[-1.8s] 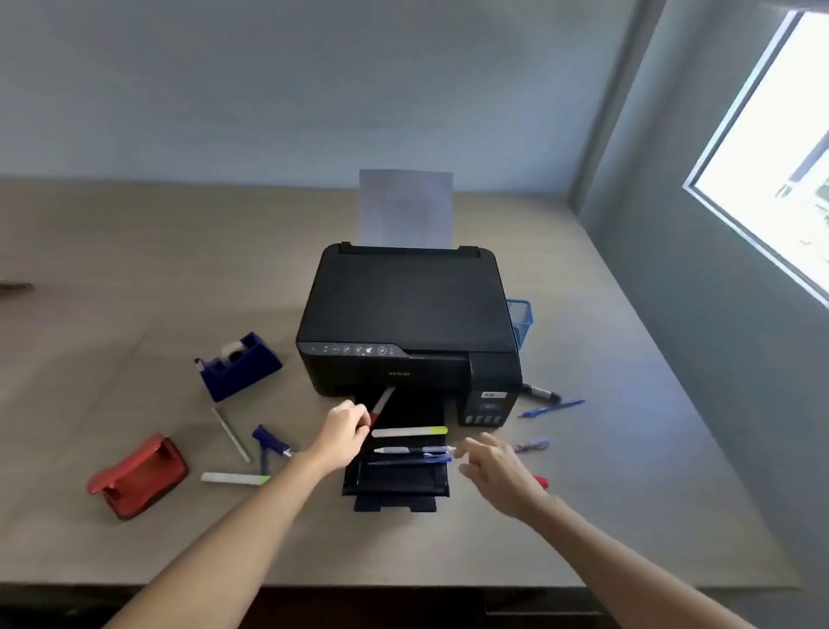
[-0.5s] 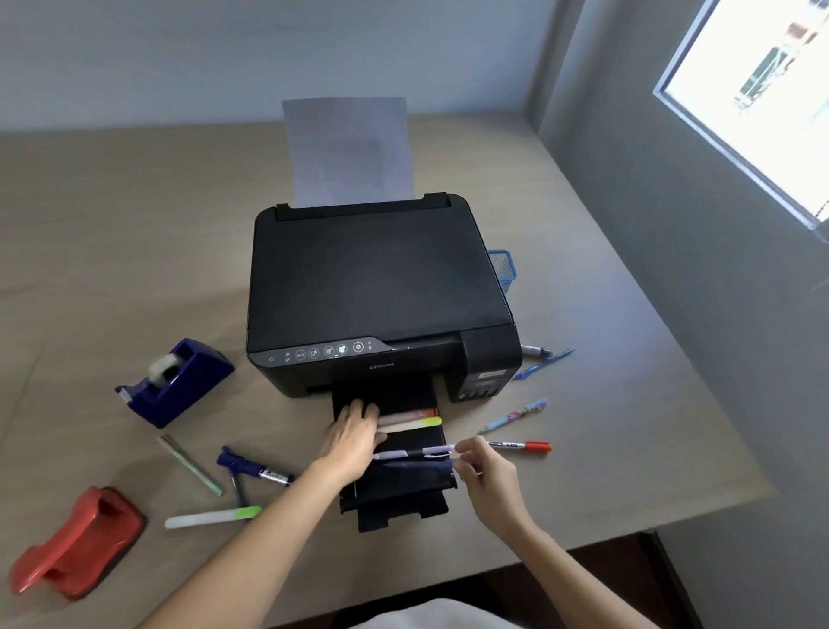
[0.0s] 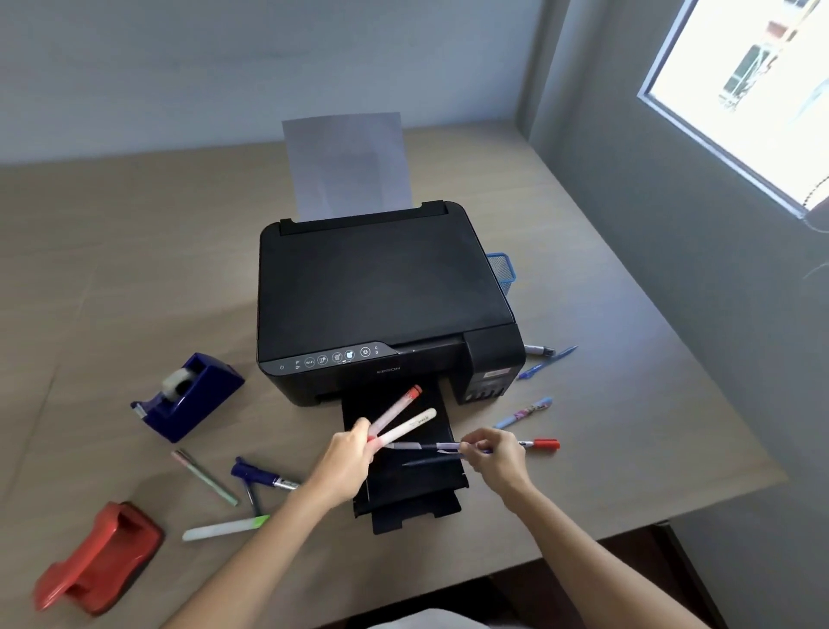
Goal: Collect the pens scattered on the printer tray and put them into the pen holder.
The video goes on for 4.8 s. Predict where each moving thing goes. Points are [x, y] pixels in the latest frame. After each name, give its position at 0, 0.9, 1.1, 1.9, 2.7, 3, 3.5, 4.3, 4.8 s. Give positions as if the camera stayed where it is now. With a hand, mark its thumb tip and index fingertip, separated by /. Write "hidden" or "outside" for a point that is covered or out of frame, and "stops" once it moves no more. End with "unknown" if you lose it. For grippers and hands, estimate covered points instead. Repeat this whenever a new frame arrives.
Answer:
pair of orange and yellow highlighters: [399, 420] [512, 250] [502, 264] [513, 278] stops
pair of white and blue ballpoint pens: [430, 453] [537, 247] [524, 255] [528, 273] hidden hidden hidden hidden hidden
black marker: [539, 350] [539, 350] [539, 350] [539, 350] [548, 251] [510, 244] [505, 253] [498, 266] [498, 266]
slim blue pen: [548, 363] [548, 363] [548, 363] [548, 363] [611, 248] [535, 268] stops
light blue patterned pen: [522, 414] [522, 414] [522, 414] [522, 414] [522, 414] [522, 414] [522, 414] [567, 389] [561, 261]
red-capped marker: [534, 444] [534, 444] [534, 444] [534, 444] [534, 444] [534, 444] [534, 444] [533, 440] [535, 232]
left hand: [376, 436]/[367, 447] [497, 242]/[494, 245] [496, 244]/[496, 247] [522, 305]/[524, 308] [527, 250]/[513, 254] [498, 233]/[489, 233] [501, 265]/[499, 259] [507, 501]/[504, 468] [518, 224]/[510, 226]
right hand: [462, 445]/[461, 449] [556, 241]/[551, 245] [547, 255]/[546, 257] [553, 366]/[539, 361] [620, 242]/[624, 237] [542, 264]/[541, 264] [544, 279]/[542, 265] [591, 392]/[589, 394] [575, 259]/[575, 260]

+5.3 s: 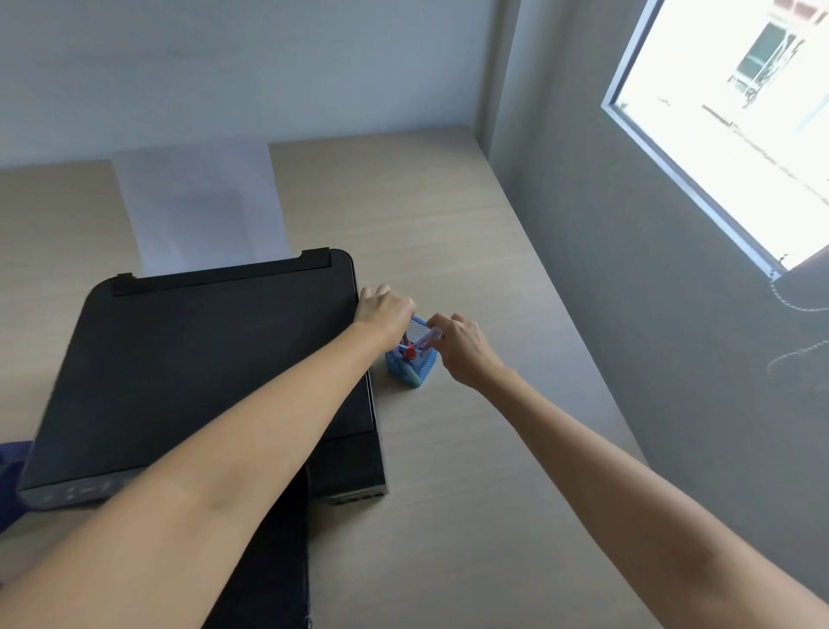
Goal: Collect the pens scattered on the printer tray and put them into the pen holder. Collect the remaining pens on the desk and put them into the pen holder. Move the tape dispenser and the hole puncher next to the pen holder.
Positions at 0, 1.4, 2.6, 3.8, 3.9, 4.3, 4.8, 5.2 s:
green-white highlighter and pastel pen bunch: hidden outside outside [412, 313] [410, 310] [401, 300] stops
blue marker and blue pen bunch: hidden [60, 599] [18, 503] [426, 341] [422, 329] stops
blue mesh pen holder: [412, 358] [412, 358] [412, 358] [412, 358] [412, 358] [416, 341] [410, 332] [410, 332]
left hand: [395, 323]/[405, 311] outside outside [428, 323]/[423, 318] [438, 295]/[423, 317] [391, 257]/[413, 308] [384, 218]/[381, 258] [44, 339]/[77, 352]
right hand: [440, 339]/[432, 324] [72, 596]/[83, 570] outside [416, 338]/[430, 324] [433, 329]/[442, 325] [444, 304]/[416, 324] [451, 261]/[433, 272] [155, 276]/[168, 295]

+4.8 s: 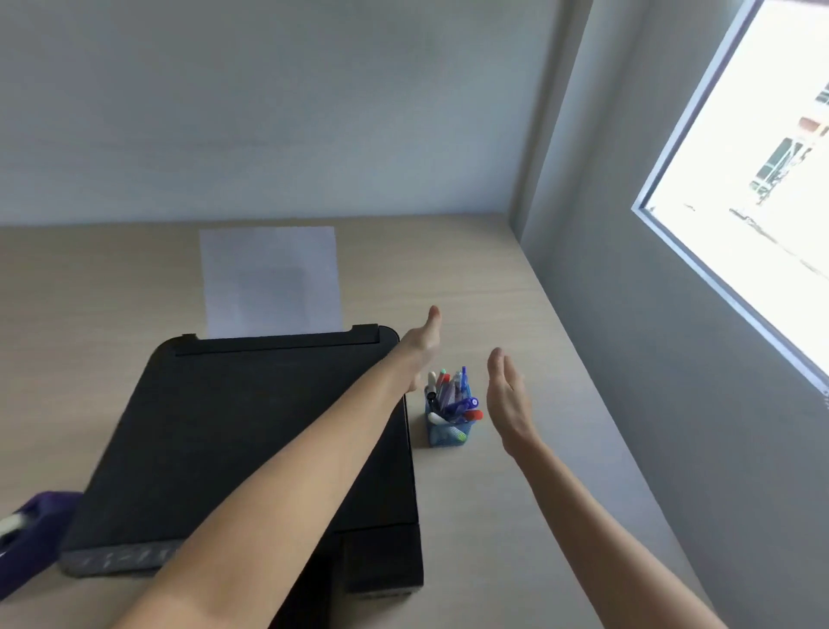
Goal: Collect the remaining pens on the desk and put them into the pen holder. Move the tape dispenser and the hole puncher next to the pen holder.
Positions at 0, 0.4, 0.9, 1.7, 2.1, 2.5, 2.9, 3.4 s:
blue tape dispenser: [32, 538] [32, 538] [23, 548] outside [187, 331] [524, 330] [535, 422] [502, 428]
red hole puncher: outside outside outside outside outside [482, 519] [483, 503] [463, 497]
left hand: [435, 305]/[425, 338] [124, 406]/[149, 420] outside outside outside/[3, 540] [507, 521]/[487, 486] [506, 520]/[480, 488] [479, 517]/[457, 481]
right hand: [496, 349]/[476, 357] [231, 352]/[236, 368] outside outside [153, 385]/[189, 349] [527, 360]/[559, 353] [541, 436]/[557, 441] [500, 440]/[523, 440]

